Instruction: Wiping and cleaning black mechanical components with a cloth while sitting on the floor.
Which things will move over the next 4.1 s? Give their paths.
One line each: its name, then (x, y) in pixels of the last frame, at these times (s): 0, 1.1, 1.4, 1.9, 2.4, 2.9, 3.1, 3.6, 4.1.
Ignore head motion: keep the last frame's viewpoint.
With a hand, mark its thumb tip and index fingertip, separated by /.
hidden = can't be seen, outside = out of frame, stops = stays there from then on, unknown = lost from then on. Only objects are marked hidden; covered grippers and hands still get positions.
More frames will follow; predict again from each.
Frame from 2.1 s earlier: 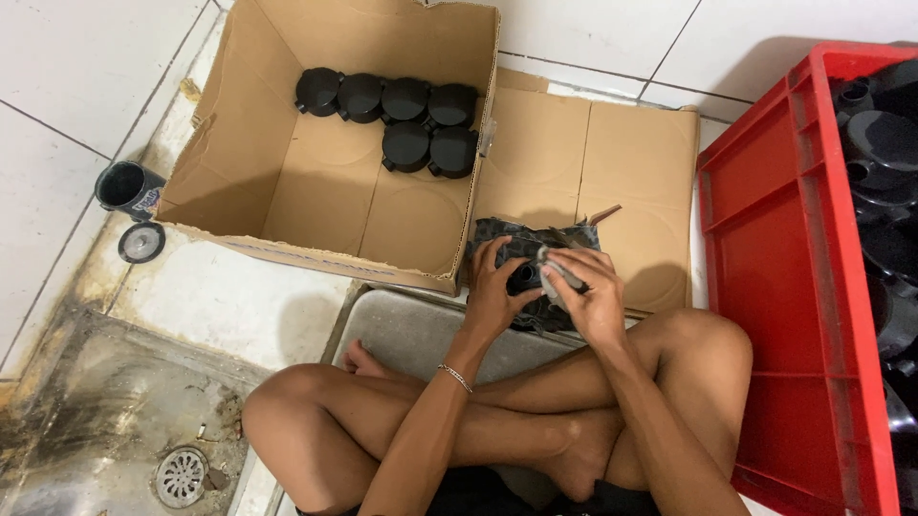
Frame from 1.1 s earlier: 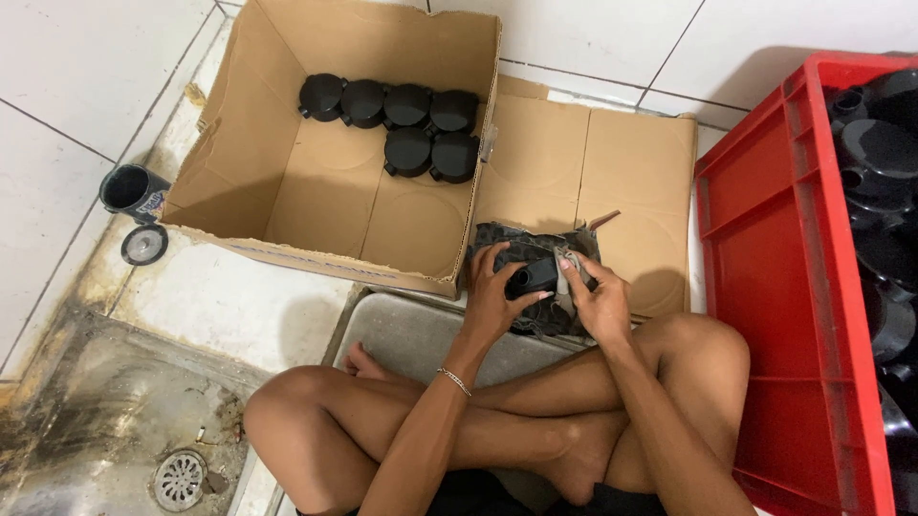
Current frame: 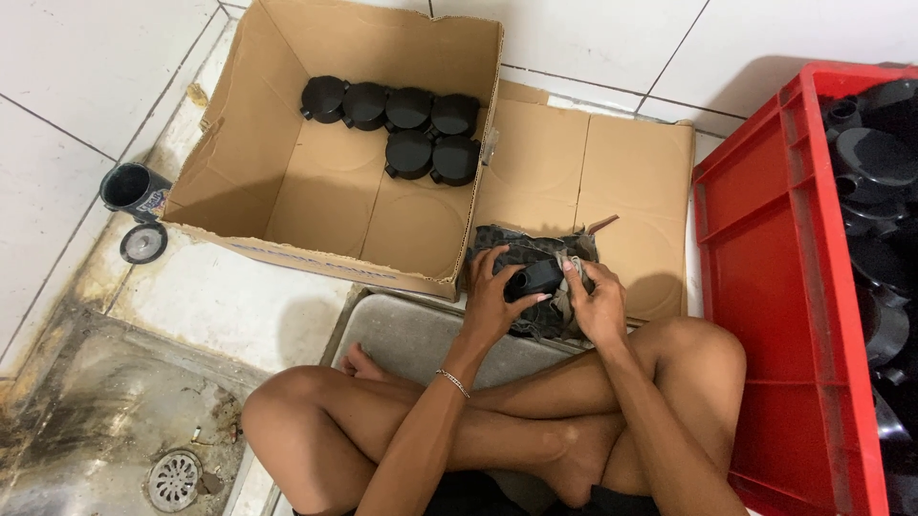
small grey cloth: (575, 278) (574, 280) (552, 279) (575, 278) (575, 272) (574, 272) (561, 274) (560, 274) (549, 276)
right hand: (565, 264)/(568, 263) (565, 264)/(565, 266) (536, 284)/(539, 268) (563, 269)/(565, 268) (572, 258)/(572, 249) (567, 264)/(572, 255) (549, 271)/(552, 255) (551, 272)/(557, 253) (544, 281)/(545, 264)

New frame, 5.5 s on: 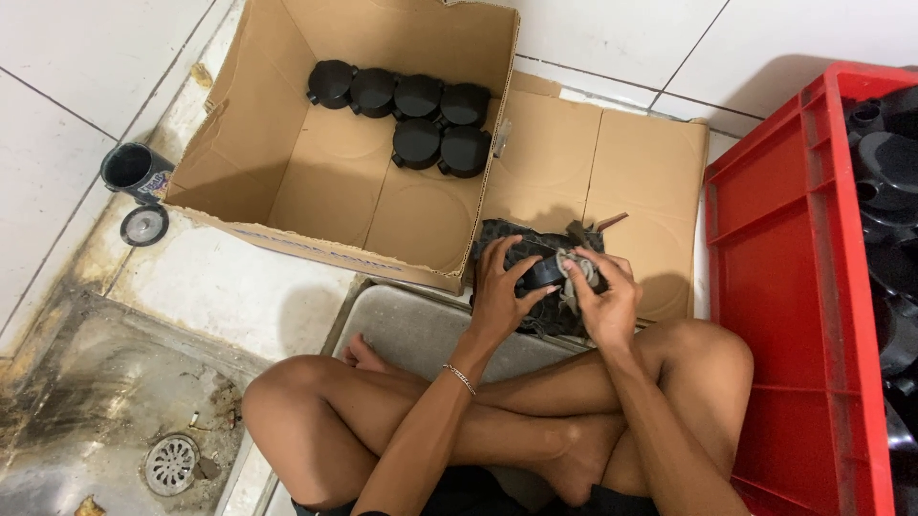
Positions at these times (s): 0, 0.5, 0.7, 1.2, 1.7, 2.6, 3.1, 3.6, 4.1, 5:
small grey cloth: (577, 272) (559, 276) (576, 272) (558, 276) (581, 272) (567, 275) (576, 270) (564, 275) (594, 265) (571, 269)
right hand: (567, 265)/(577, 253) (547, 278)/(551, 264) (563, 266)/(573, 253) (549, 278)/(551, 264) (573, 263)/(579, 252) (557, 272)/(562, 259) (569, 264)/(576, 252) (552, 272)/(558, 260) (598, 249)/(605, 240) (559, 263)/(565, 248)

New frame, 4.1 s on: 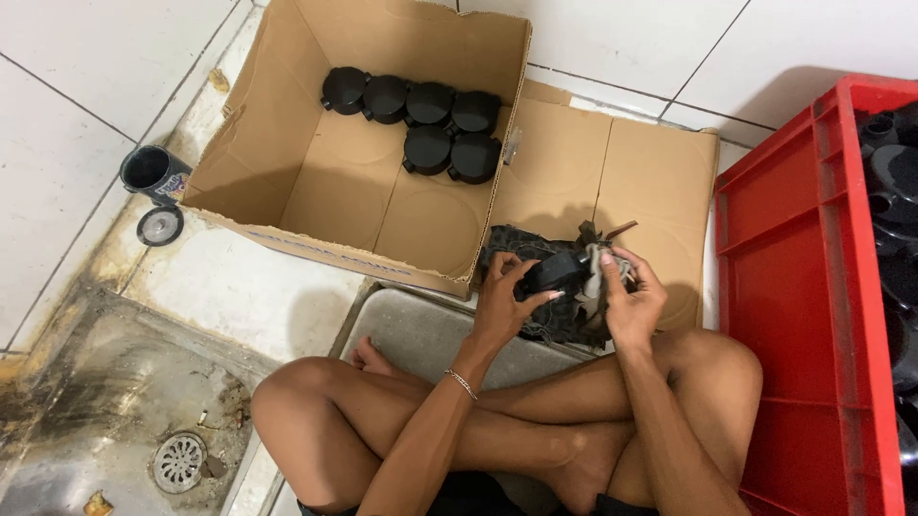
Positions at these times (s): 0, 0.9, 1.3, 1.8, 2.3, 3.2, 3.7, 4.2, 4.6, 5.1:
small grey cloth: (602, 272) (579, 276) (591, 274) (583, 280) (581, 282) (593, 280) (572, 282) (589, 277) (575, 283) (579, 280)
left hand: (552, 290)/(537, 262) (559, 299)/(549, 270) (559, 295)/(548, 265) (564, 293)/(548, 262) (564, 298)/(553, 268) (570, 310)/(562, 278) (556, 298)/(543, 270) (565, 303)/(557, 273) (559, 299)/(549, 269) (562, 298)/(550, 270)
right hand: (606, 256)/(614, 247) (567, 269)/(573, 255) (581, 264)/(589, 251) (569, 272)/(583, 261) (571, 272)/(578, 258) (582, 270)/(598, 252) (564, 286)/(569, 264) (583, 273)/(590, 259) (570, 283)/(566, 278) (571, 275)/(574, 266)

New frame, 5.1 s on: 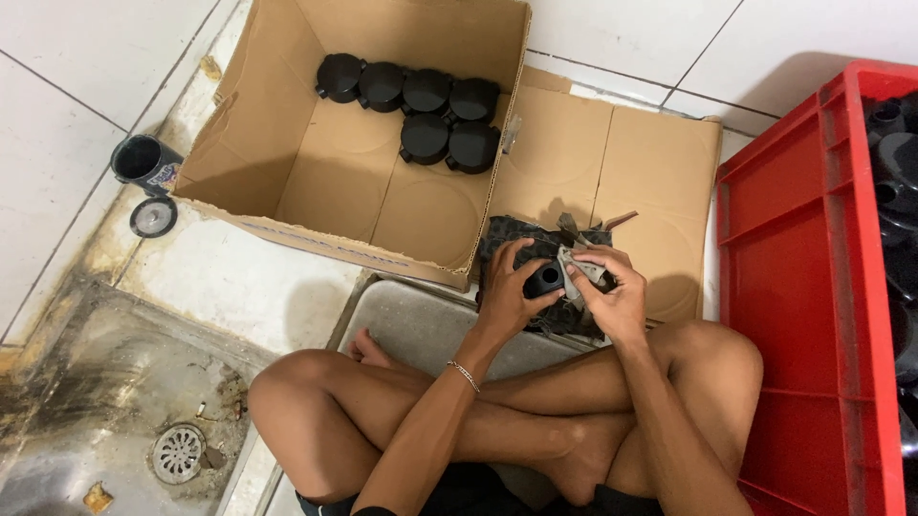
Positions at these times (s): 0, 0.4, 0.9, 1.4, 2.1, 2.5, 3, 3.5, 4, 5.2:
small grey cloth: (578, 271) (585, 271) (571, 279) (587, 267) (601, 260) (580, 264) (582, 263) (572, 271) (582, 268) (580, 267)
right hand: (570, 266)/(573, 257) (574, 264)/(579, 258) (563, 275)/(568, 267) (578, 260)/(587, 250) (595, 249)/(612, 240) (568, 259)/(580, 245) (574, 259)/(580, 250) (567, 266)/(564, 256) (575, 259)/(577, 247) (572, 260)/(573, 252)

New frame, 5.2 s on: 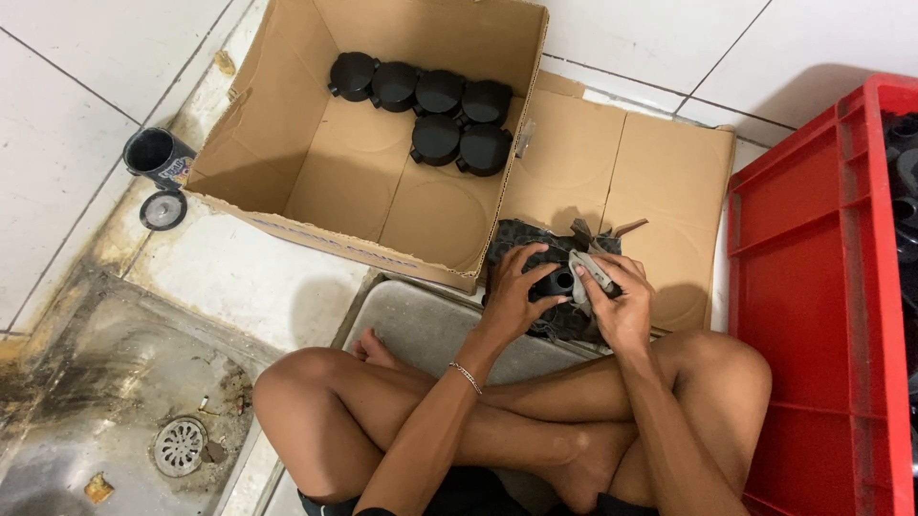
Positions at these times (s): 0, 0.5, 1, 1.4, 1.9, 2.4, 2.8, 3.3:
right hand: (581, 266)/(583, 258) (581, 273)/(603, 243) (584, 265)/(607, 242) (580, 270)/(600, 247) (586, 264)/(605, 247) (580, 271)/(597, 256) (586, 262)/(602, 249) (587, 265)/(603, 247)

